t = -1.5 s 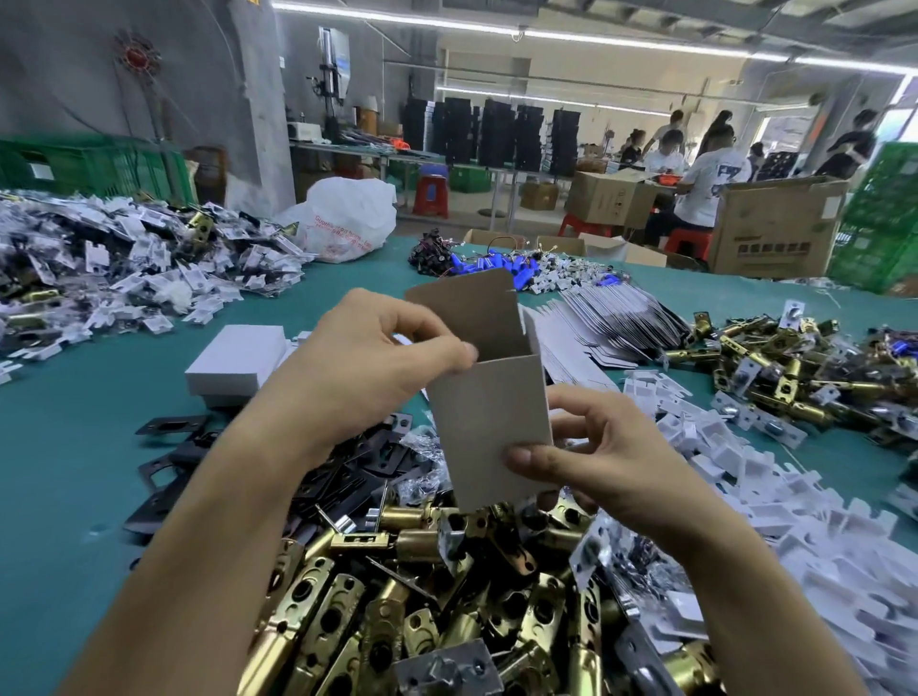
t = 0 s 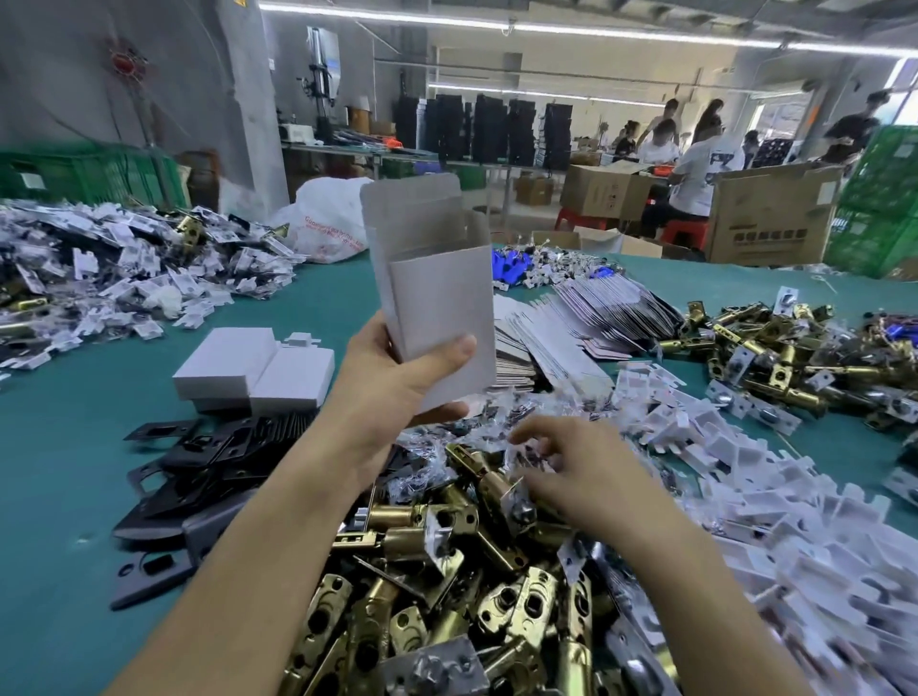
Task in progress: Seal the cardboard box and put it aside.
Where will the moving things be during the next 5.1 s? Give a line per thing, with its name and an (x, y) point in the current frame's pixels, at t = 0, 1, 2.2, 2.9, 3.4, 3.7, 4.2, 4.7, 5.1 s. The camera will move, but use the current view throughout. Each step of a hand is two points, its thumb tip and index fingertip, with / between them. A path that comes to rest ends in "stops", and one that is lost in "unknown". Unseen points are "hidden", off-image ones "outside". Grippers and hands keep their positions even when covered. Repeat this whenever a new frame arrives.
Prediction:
white cardboard box: (438, 304) (528, 397) (532, 391) (499, 407) (492, 429) (509, 455) (508, 470) (506, 475) (507, 480)
small clear bag of screws: (528, 453) (533, 327) hidden hidden hidden hidden hidden hidden hidden
left hand: (477, 343)/(448, 314) (531, 435)/(539, 393) (542, 427)/(546, 384) (496, 357)/(522, 338) (514, 378)/(480, 364) (543, 415)/(512, 375) (541, 423)/(489, 356) (546, 437)/(504, 360) (544, 436)/(508, 373)
right hand: (514, 469)/(505, 436) (568, 319)/(554, 305) (498, 400)/(483, 363) (555, 378)/(538, 339) (543, 385)/(530, 372) (543, 370)/(572, 297) (544, 362)/(536, 364) (539, 371)/(527, 356) (535, 388)/(507, 372)

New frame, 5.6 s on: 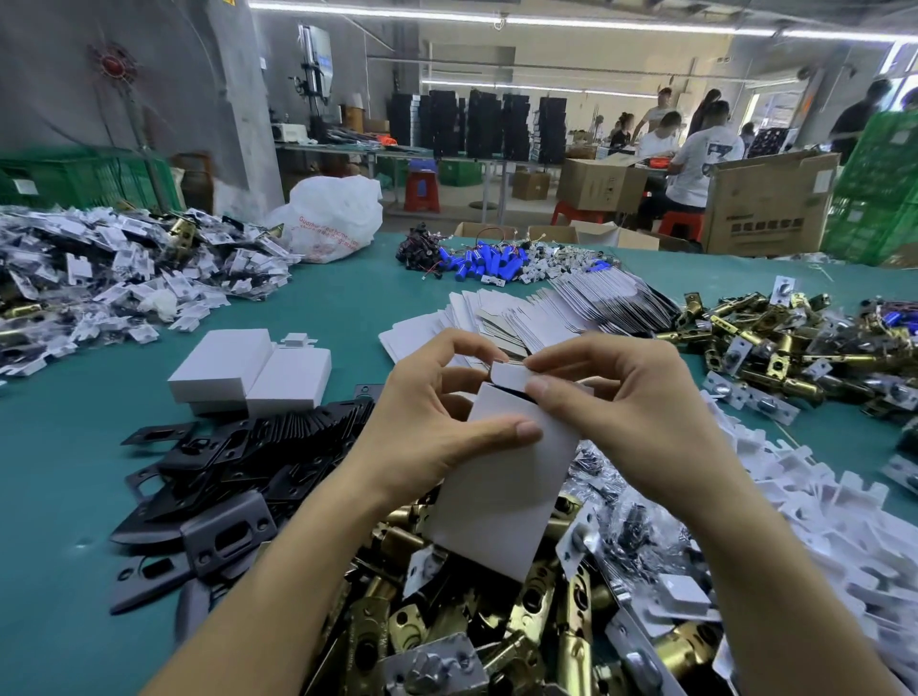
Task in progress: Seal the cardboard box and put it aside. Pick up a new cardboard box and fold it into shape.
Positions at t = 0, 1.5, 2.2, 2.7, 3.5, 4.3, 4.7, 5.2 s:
white cardboard box: (502, 476) (394, 335) (291, 351) (287, 359) stops
white cardboard box: hidden hidden (429, 347) (429, 347) (429, 347) (428, 352) (434, 348) (446, 330)
left hand: (536, 431)/(504, 365) (391, 329)/(390, 353) (295, 356)/(247, 381) (433, 386)/(423, 381) (443, 394)/(407, 387) (440, 394)/(406, 388) (436, 394)/(403, 389) (417, 320)/(416, 332)
right hand: (525, 386)/(526, 377) (550, 364)/(549, 334) (525, 385)/(511, 369) (545, 390)/(536, 388) (523, 410)/(514, 411) (524, 442)/(520, 441) stops

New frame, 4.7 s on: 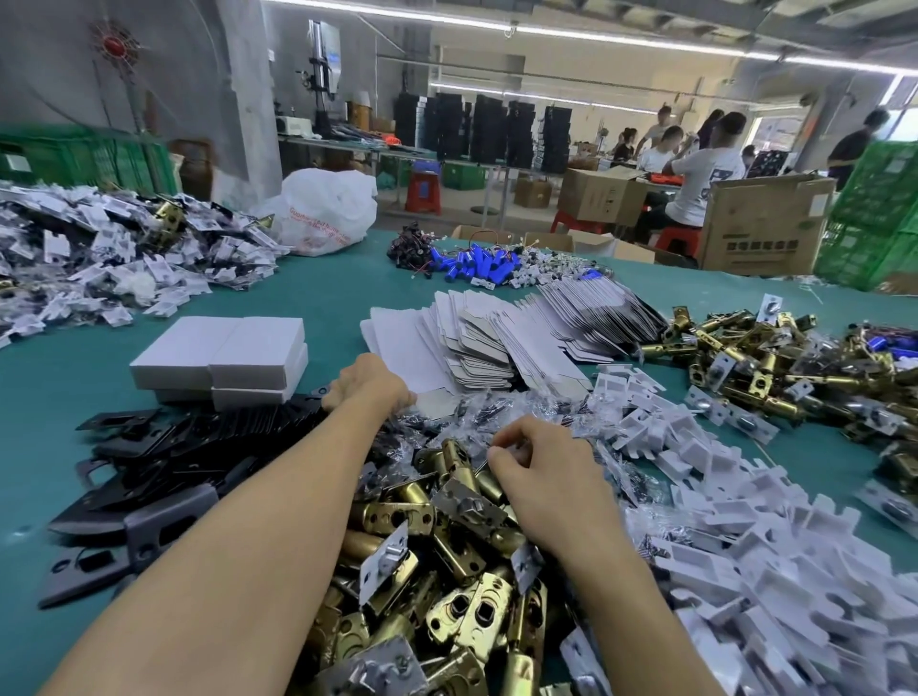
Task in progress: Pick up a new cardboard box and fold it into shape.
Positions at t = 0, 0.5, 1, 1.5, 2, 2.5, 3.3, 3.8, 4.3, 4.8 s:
white cardboard box: (410, 346) (418, 327) (495, 311) (428, 370) (407, 397) (385, 390) (400, 280) (472, 326) (484, 362) (477, 369)
left hand: (413, 394)/(379, 387) (393, 316)/(390, 329) (433, 338)/(409, 366) (432, 279)/(512, 332) (384, 267)/(505, 342) (370, 251)/(481, 345) (517, 324)/(352, 183) (526, 372)/(481, 273) (497, 402)/(486, 326) (486, 433)/(479, 271)
right hand: (494, 445)/(490, 443) (494, 446)/(488, 448) (549, 348)/(540, 322) (447, 400)/(453, 326) (405, 452)/(407, 366) (414, 442)/(394, 359) (472, 361)/(507, 248) (462, 358)/(476, 295) (544, 302)/(537, 287) (494, 345)/(503, 341)

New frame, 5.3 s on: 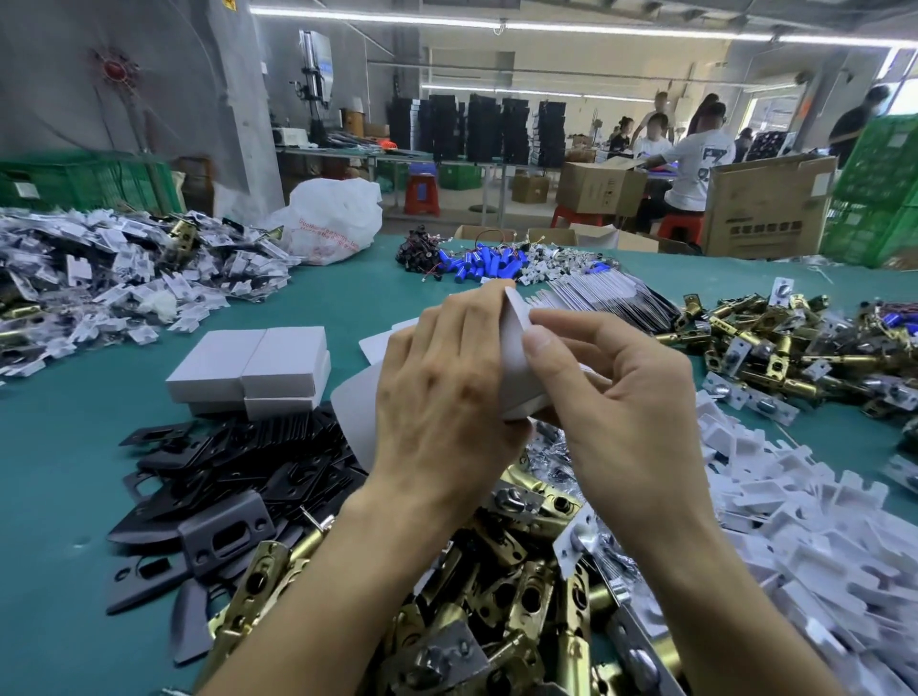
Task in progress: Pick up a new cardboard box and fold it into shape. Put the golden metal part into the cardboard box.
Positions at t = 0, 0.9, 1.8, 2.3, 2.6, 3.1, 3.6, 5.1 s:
white cardboard box: (516, 366) (495, 354) (468, 331) (528, 304) (458, 350) (555, 383) (571, 359) (525, 429)
left hand: (516, 407)/(484, 296) (506, 395)/(457, 282) (491, 375)/(498, 311) (552, 365)/(520, 319) (455, 265)/(491, 313) (525, 325)/(528, 373) (625, 442)/(572, 308) (544, 524)/(578, 444)
right hand: (527, 334)/(522, 317) (531, 338)/(515, 323) (500, 369)/(504, 324) (584, 347)/(612, 309) (497, 415)/(488, 336) (511, 450)/(501, 441) (524, 442)/(502, 442) (558, 332)/(623, 201)

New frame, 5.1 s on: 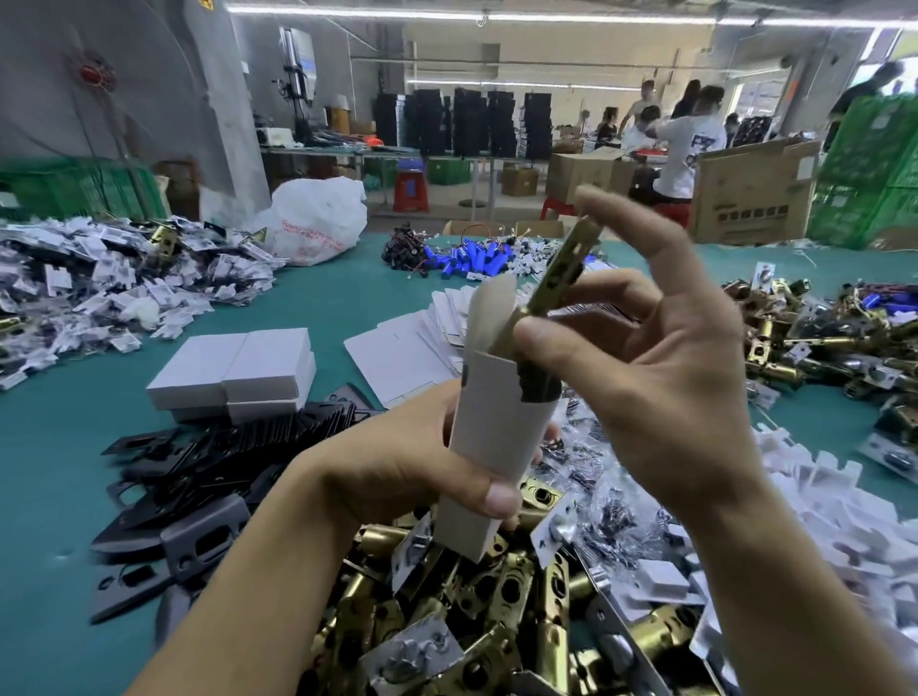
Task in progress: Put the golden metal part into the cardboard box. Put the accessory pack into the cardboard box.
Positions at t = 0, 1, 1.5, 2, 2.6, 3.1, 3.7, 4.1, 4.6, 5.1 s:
white cardboard box: (498, 423) (499, 370) (517, 379) (470, 353) (492, 367) (519, 400) (520, 387) (522, 387) (517, 391) (526, 383)
white plastic accessory piece: hidden hidden hidden hidden (657, 334) (564, 314) (581, 308) (572, 318) (512, 293) hidden
left hand: (514, 516)/(552, 436) (480, 346)/(530, 360) (539, 447)/(529, 411) (504, 375)/(474, 344) (510, 399)/(504, 370) (530, 435)/(529, 397) (530, 420)/(534, 378) (535, 427)/(534, 373) (557, 460)/(567, 389) (560, 450)/(555, 397)
right hand: (524, 327)/(580, 194) (496, 381)/(536, 295) (483, 390)/(517, 331) (637, 396)/(628, 371) (642, 334)/(673, 305) (561, 329)/(567, 278) (569, 332)/(557, 283) (579, 308)/(572, 295) (521, 295)/(517, 278) (565, 309)/(580, 327)

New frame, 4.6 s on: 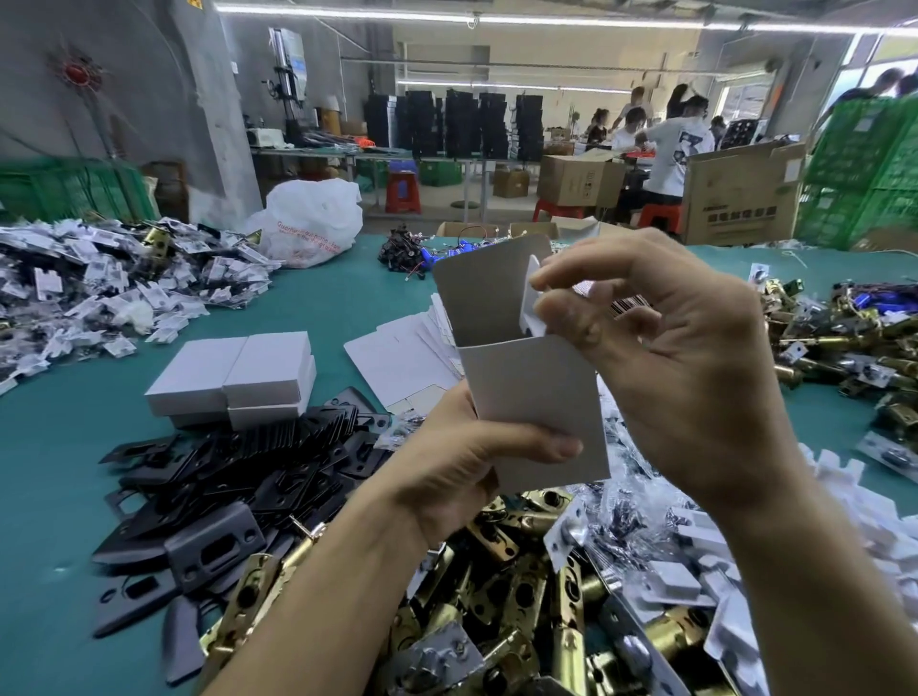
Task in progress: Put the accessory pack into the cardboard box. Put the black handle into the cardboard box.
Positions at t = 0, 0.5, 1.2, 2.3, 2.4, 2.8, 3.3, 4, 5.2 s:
white cardboard box: (531, 395) (538, 387) (511, 377) (509, 345) (509, 344) (519, 341) (509, 348) (458, 421) (463, 406)
black handle plate: hidden hidden hidden hidden hidden hidden (361, 406) (444, 316) (459, 340)
left hand: (572, 463)/(581, 392) (574, 453)/(567, 400) (554, 429)/(519, 371) (388, 451)/(365, 430) (395, 443)/(351, 431) (386, 455)/(346, 458) (338, 387)/(350, 405) (418, 298)/(427, 287) (442, 310)/(446, 309)
right hand: (541, 299)/(537, 282) (578, 312)/(594, 331) (547, 341)/(584, 284) (500, 386)/(504, 353) (500, 385)/(503, 350) (505, 377)/(513, 347) (499, 381)/(504, 353) (464, 447)/(449, 418) (469, 438)/(455, 395)

